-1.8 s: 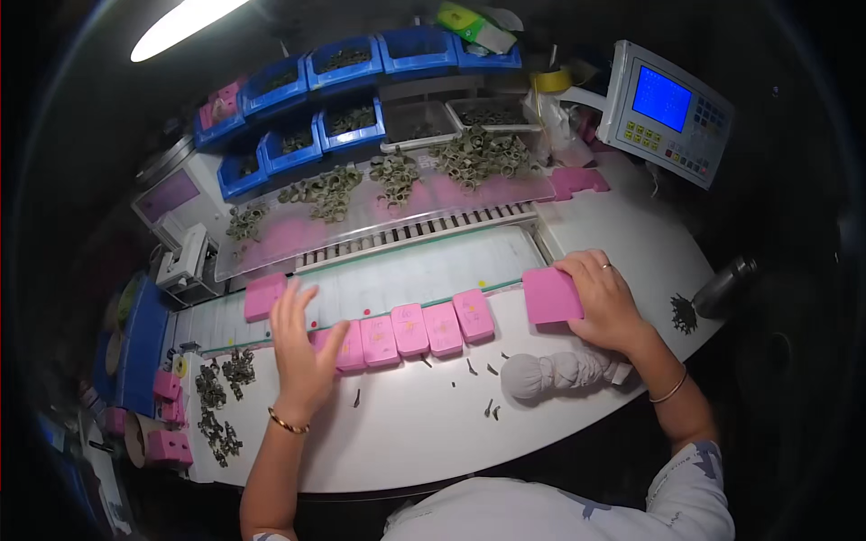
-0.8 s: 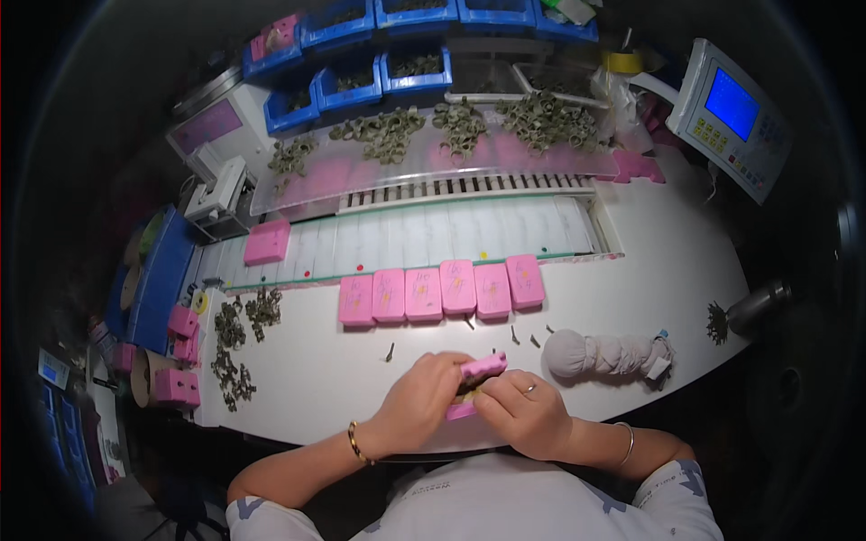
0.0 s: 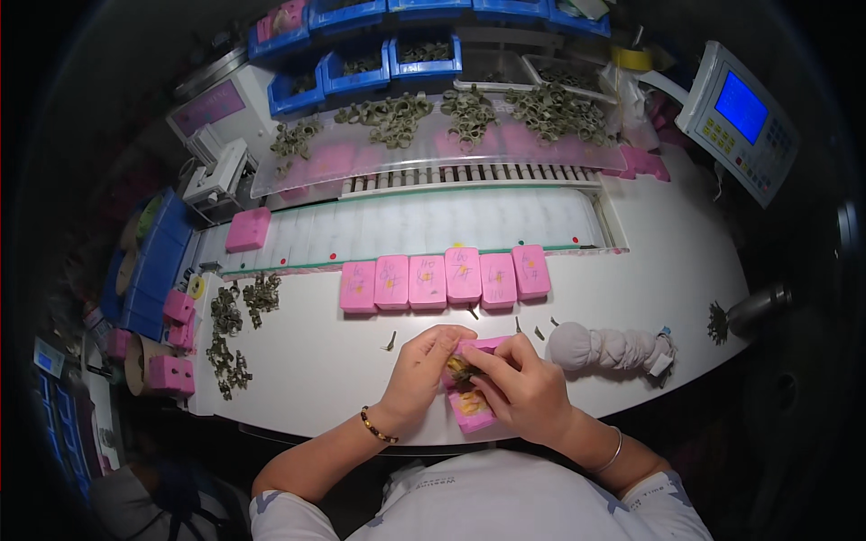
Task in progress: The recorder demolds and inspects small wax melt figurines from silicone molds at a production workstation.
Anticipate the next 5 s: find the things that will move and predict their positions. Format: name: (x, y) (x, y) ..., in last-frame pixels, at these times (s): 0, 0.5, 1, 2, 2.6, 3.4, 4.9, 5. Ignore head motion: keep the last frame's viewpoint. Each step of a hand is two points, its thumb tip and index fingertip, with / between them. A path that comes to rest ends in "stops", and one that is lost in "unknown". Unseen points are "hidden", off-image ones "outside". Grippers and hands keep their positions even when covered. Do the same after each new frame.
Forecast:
pink silicone mold with yellow cavity: (476, 385) (481, 375) (500, 413) (500, 413) (500, 413) (489, 368) (467, 364) (463, 362)
green wax ring cluster on a sprue: (461, 368) (501, 357) (508, 315) (528, 314) hidden hidden hidden hidden
white cloth powder pouch: (609, 349) (609, 349) (609, 349) (609, 349) (609, 349) (609, 349) (581, 351) (570, 315)
left hand: (450, 331)/(471, 338) (461, 340)/(454, 327) (491, 376)/(480, 334) (496, 333)/(497, 316) (516, 356)/(513, 328) (481, 396)/(488, 356) (457, 411)/(441, 313) (452, 411)/(431, 312)
right hand: (479, 378)/(472, 353) (508, 359)/(520, 348) (534, 308)/(532, 308) (535, 304)/(533, 299) (617, 158)/(612, 149) (511, 414)/(492, 391) (592, 364)/(560, 340) (582, 340)/(550, 314)

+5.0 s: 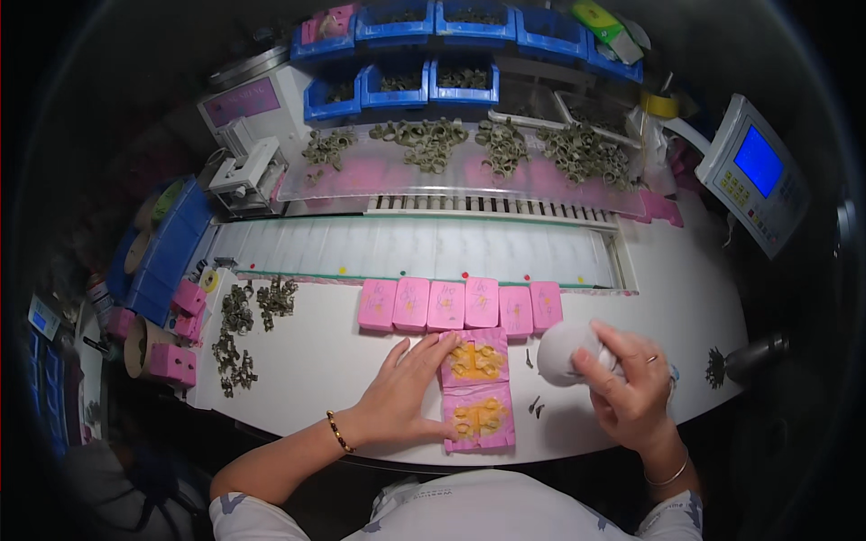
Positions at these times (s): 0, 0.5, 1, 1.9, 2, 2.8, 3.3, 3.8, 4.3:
pink silicone mold with yellow cavity: (478, 390) (477, 401) (486, 393) (528, 386) (522, 381) (510, 360) (344, 235) (314, 222) (314, 222)
white cloth powder pouch: (589, 356) (533, 358) (537, 387) (639, 374) stops
left hand: (458, 435)/(450, 337) (458, 438)/(446, 338) (456, 435)/(442, 341) (462, 405)/(452, 336) (467, 396)/(463, 346) (495, 379)/(469, 324) (361, 250)/(333, 229) (397, 256)/(380, 226) (433, 207)/(414, 194)
right hand: (593, 379)/(568, 352) (540, 380)/(503, 356) (532, 421)/(493, 395) (514, 407)/(522, 335) (512, 393)/(510, 359) (504, 351)/(512, 318) (539, 364)/(540, 336) (553, 375)/(554, 351) (543, 412)/(543, 394)

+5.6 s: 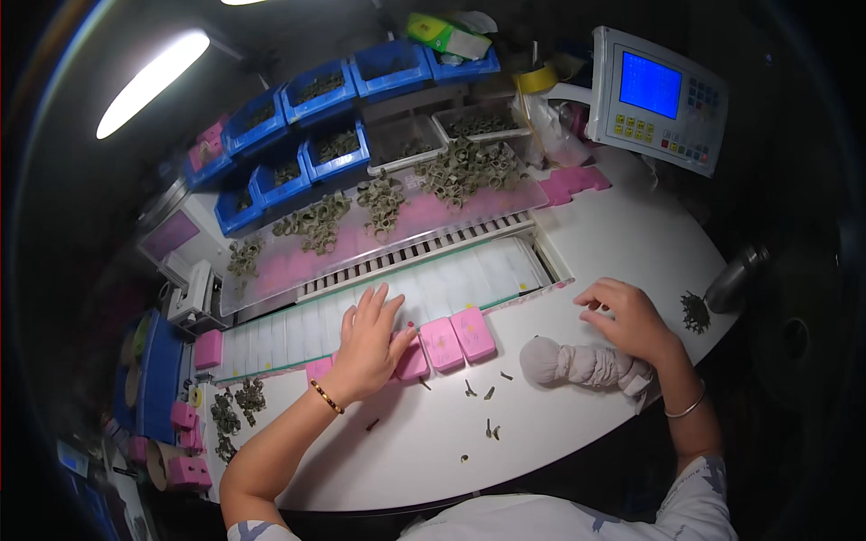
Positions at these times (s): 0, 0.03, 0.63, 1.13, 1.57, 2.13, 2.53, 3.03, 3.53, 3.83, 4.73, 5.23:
blue plastic bin: (281, 176) (281, 176) (281, 176) (281, 176) (281, 176) (281, 178) (280, 168) (274, 169) (282, 164) (270, 188) (316, 460) (261, 449)
bunch of green wax rings: (286, 173) (286, 173) (286, 173) (286, 173) (286, 173) (283, 176) (285, 169) (277, 167) (286, 160) (277, 184) (336, 458) (275, 455)
left hand: (410, 333)/(397, 297) (412, 341)/(400, 304) (428, 458)/(422, 414) (424, 467)/(413, 425) (380, 433)/(366, 392) (264, 174)/(267, 182) (270, 171)/(272, 177) (281, 160)/(286, 169) (286, 158)/(295, 164) (272, 192)/(279, 198) (281, 473)/(285, 466) (234, 454)/(229, 427)
right hand: (584, 324)/(581, 313) (588, 317)/(585, 306) (512, 317)/(496, 277) (486, 358)/(462, 314) (487, 371)/(466, 325) (476, 472)/(457, 459) (500, 441)/(488, 430) (508, 435)/(497, 427) (509, 427)/(503, 422) (513, 429)/(506, 422) (428, 428)/(414, 380) (384, 485)/(356, 435)

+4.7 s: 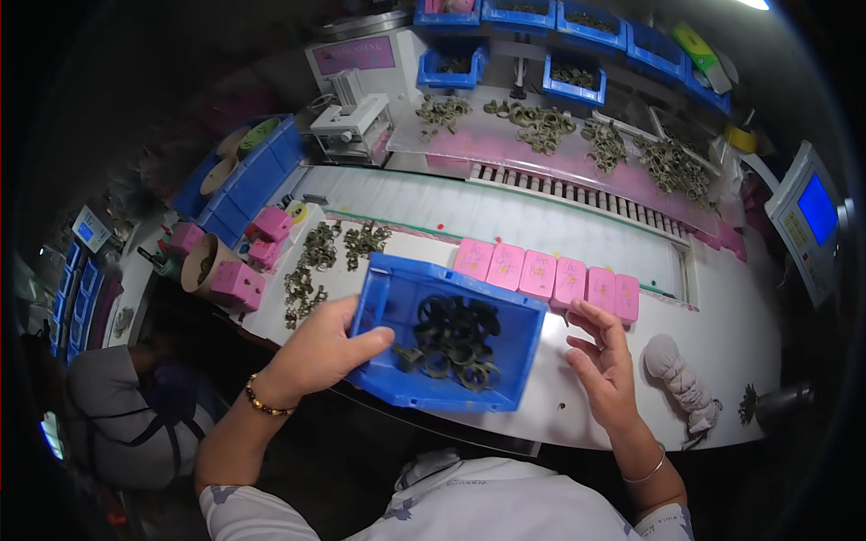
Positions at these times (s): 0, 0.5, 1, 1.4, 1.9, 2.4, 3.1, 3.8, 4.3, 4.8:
blue plastic bin: (447, 335) (395, 294) (495, 300) (539, 291) (444, 265) (622, 367) (703, 349) (709, 352) (715, 356) (716, 354)
bunch of green wax rings: (451, 344) (388, 309) (482, 324) (532, 354) (525, 340) stops
left hand: (390, 331)/(392, 326) (349, 284)/(358, 252) (497, 306)/(499, 227) (528, 312)/(552, 239) (428, 271)/(425, 179) (514, 352)/(525, 300) (437, 328)/(432, 312) (454, 316)/(457, 301) (474, 329)/(482, 315) (484, 365)/(504, 342)
right hand: (564, 358)/(578, 307) (463, 396)/(468, 332) (560, 409)/(589, 348) (499, 402)/(549, 321) (533, 387)/(567, 318) (686, 373)/(664, 347) (731, 371)/(711, 354) (736, 371)/(717, 355) (740, 376)/(720, 358) (744, 377)/(724, 358)

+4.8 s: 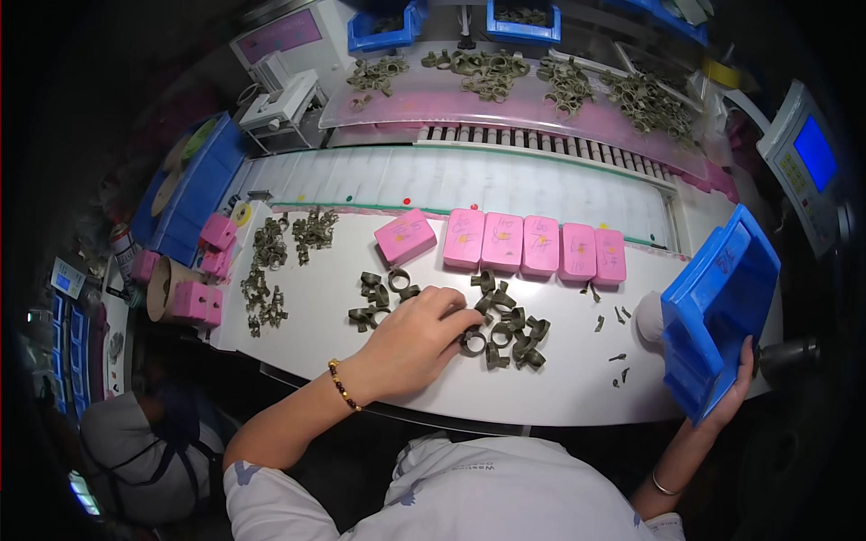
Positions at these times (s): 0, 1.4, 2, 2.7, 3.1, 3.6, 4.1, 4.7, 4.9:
blue plastic bin: (717, 311) (724, 319) (724, 322) (721, 321) (673, 332) (613, 362) (598, 372) (578, 362) (578, 361)
bunch of green wax rings: (494, 325) (455, 316) (445, 311) (455, 311) (425, 308) (403, 301) (386, 308) (404, 305) (419, 311)
left hand: (457, 348)/(476, 321) (486, 350)/(489, 330) (469, 313)/(482, 297) (509, 353)/(524, 322) (518, 351)/(523, 313) (499, 326)/(500, 307) (588, 371)/(598, 351) (444, 339)/(419, 282) (440, 337)/(427, 298)
right hand: (750, 340)/(727, 317) (755, 348)/(735, 323) (757, 352)/(740, 326) (755, 349)/(736, 323) (738, 353)/(720, 327) (679, 359)/(670, 321) (642, 346)/(627, 330) (642, 341)/(624, 328) (641, 339)/(623, 329)

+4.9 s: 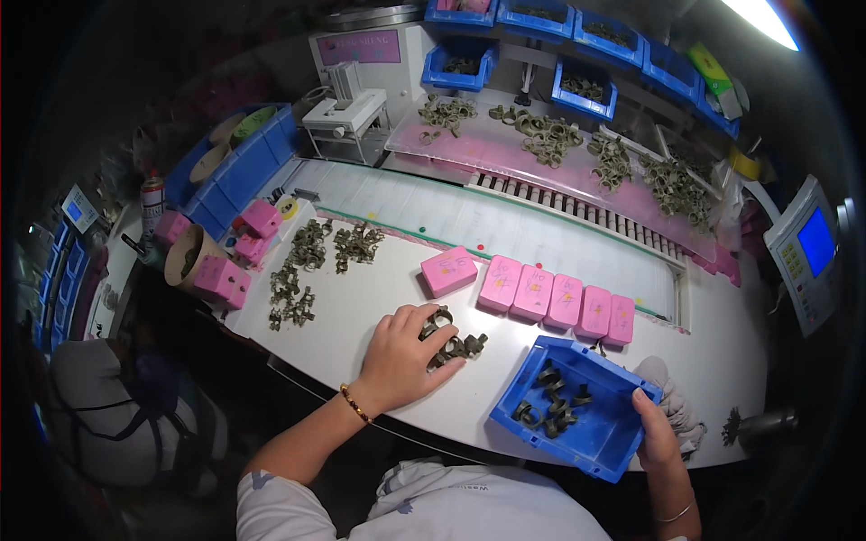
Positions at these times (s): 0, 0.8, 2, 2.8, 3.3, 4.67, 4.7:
blue plastic bin: (575, 408) (571, 411) (567, 400) (567, 402) (556, 403) (520, 183) (509, 160)
bunch of green wax rings: (444, 341) (546, 383) (555, 399) (559, 402) (549, 401) (498, 185) (486, 162)
left hand: (456, 368)/(453, 330) (560, 396)/(573, 358) (473, 345)/(480, 333) (491, 375)/(502, 356) (516, 385)/(531, 365) (439, 210)/(462, 204) (429, 178)/(451, 176)
right hand: (635, 395)/(619, 385) (616, 386)/(599, 377) (626, 387)/(609, 376) (624, 389)/(607, 381) (605, 385)/(589, 376) (673, 328)/(640, 315) (668, 332)/(638, 320)

